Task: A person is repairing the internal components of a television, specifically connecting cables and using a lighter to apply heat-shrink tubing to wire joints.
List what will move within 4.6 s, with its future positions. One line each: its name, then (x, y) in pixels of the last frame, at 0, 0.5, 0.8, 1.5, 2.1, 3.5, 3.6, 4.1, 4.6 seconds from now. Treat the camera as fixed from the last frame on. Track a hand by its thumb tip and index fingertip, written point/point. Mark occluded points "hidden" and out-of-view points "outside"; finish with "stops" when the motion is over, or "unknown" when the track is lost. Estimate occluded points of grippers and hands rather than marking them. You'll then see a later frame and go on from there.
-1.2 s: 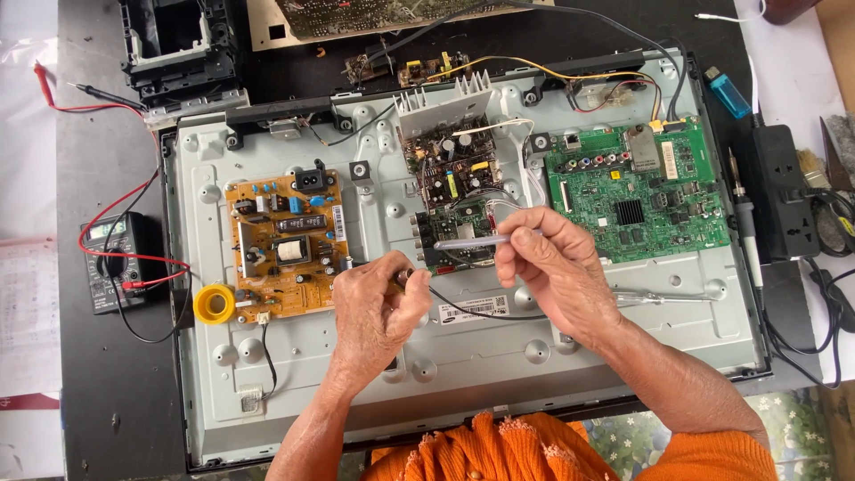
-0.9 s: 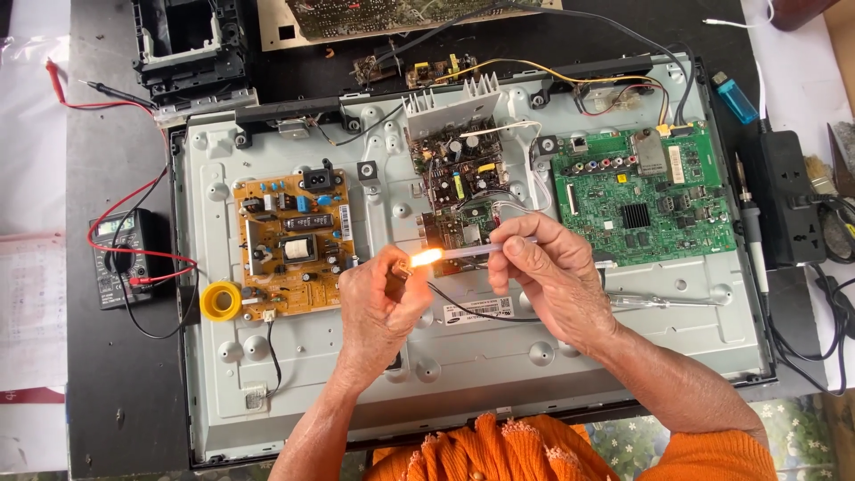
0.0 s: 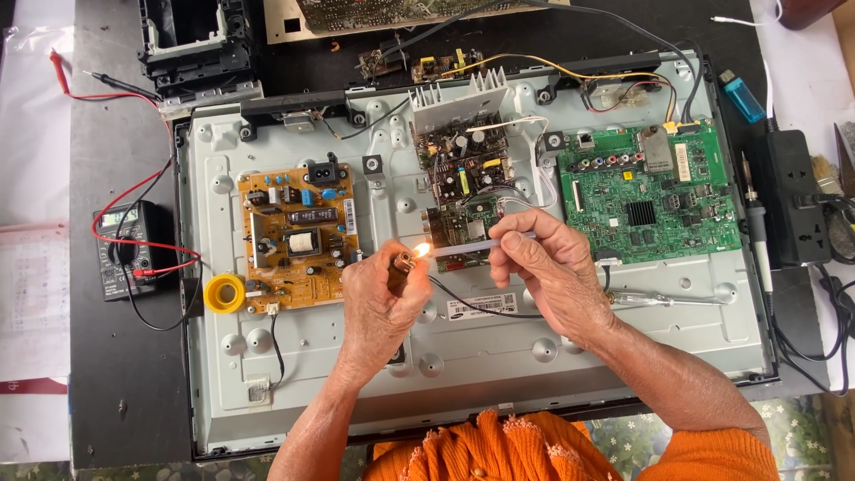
yellow lighter with metal top: (399, 269) (396, 277) (414, 275) stops
translucent glue stick: (482, 246) (511, 237) (510, 248) (490, 268) (489, 268) (494, 257) (492, 257) (495, 255) (502, 256)
left hand: (420, 261)/(414, 279) (422, 263)/(410, 263) (433, 264)/(429, 230) (434, 262)/(435, 236) stops
right hand: (505, 235)/(495, 232) (529, 245)/(523, 228) (508, 250)/(507, 240) (479, 266)/(474, 262) (481, 263)/(477, 263) (484, 253)/(487, 254) (481, 254)/(486, 252) (482, 253)/(481, 253) (488, 252)/(489, 256)

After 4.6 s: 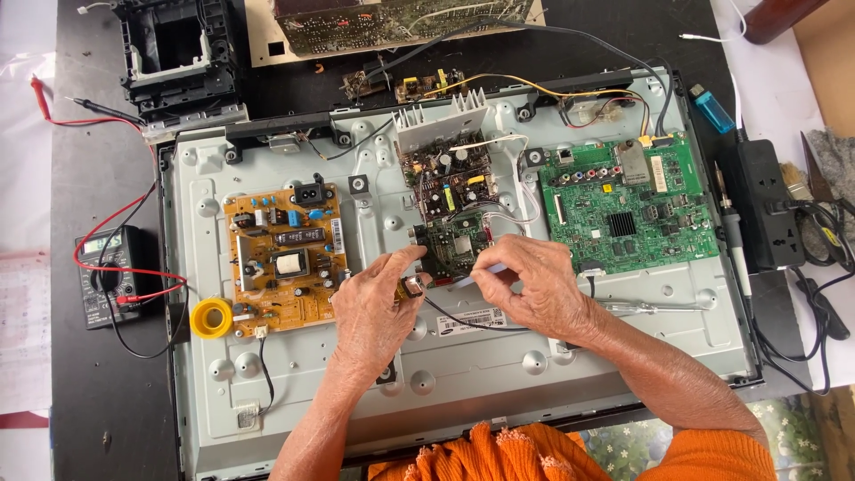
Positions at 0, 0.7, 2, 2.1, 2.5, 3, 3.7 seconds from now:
yellow lighter with metal top: (407, 289) (407, 289) (409, 288) (408, 289) (409, 285) (407, 276) (286, 337)
translucent glue stick: (489, 271) (502, 267) (507, 260) (514, 253) (496, 228) (488, 231) (602, 247)
left hand: (423, 279)/(423, 254) (425, 278)/(426, 253) (422, 276)/(426, 253) (422, 276)/(426, 252) (426, 280)/(421, 245) (430, 281)/(417, 258) (299, 330)/(292, 307)
right hand: (476, 268)/(476, 272) (494, 255)/(496, 264) (512, 236)/(512, 246) (525, 225)/(520, 234) (516, 221)/(507, 217) (497, 237)/(493, 220) (568, 259)/(570, 275)

